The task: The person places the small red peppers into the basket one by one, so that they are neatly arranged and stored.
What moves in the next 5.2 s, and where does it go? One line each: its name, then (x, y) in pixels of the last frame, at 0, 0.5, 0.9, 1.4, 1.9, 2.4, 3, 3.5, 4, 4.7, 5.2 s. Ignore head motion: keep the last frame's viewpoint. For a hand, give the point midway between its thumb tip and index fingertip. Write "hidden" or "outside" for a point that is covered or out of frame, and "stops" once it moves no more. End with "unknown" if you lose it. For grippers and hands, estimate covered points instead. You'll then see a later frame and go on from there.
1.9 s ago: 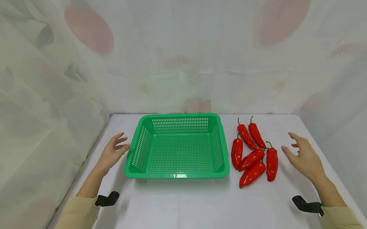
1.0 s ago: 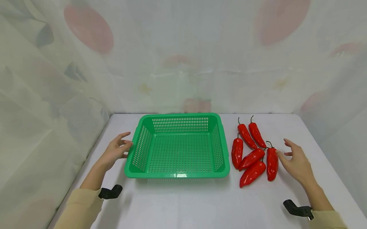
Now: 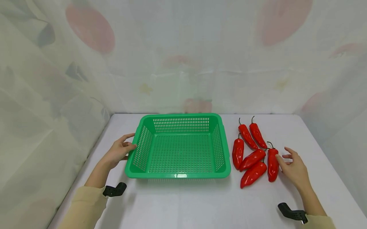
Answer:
red pepper: (273, 164) (273, 164) (272, 164) (272, 164) (275, 163) (278, 157) (275, 150) (268, 143) (255, 135) (241, 128) (226, 127)
right hand: (279, 153) (275, 156) (273, 156) (271, 156) (275, 154) (277, 146) (275, 140) (268, 134) (254, 126) (240, 118) (225, 117)

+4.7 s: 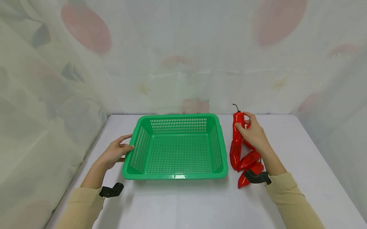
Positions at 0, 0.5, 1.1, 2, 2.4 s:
red pepper: (238, 128) (224, 127) (206, 130) (186, 135) (177, 137)
right hand: (237, 118) (222, 117) (203, 119) (179, 124) (172, 127)

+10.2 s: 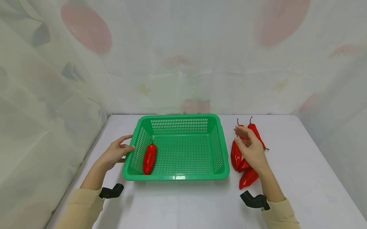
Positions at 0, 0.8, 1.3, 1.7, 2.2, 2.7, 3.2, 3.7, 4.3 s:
red pepper: (251, 177) (251, 177) (251, 177) (251, 177) (252, 175) (258, 175) (265, 173) (271, 171) (270, 171)
right hand: (232, 133) (262, 148) (265, 155) (262, 161) (258, 163) (261, 162) (267, 158) (272, 156) (273, 158)

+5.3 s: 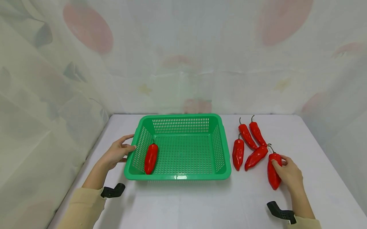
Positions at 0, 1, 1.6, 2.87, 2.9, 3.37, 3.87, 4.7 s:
red pepper: (275, 170) (270, 156) (261, 145) (236, 131) (235, 131) (226, 131) (216, 132) (201, 135)
right hand: (276, 161) (271, 145) (260, 134) (236, 117) (235, 117) (224, 118) (214, 119) (198, 122)

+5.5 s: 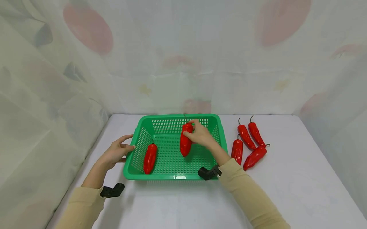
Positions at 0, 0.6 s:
red pepper: (186, 139) (179, 142)
right hand: (182, 128) (174, 131)

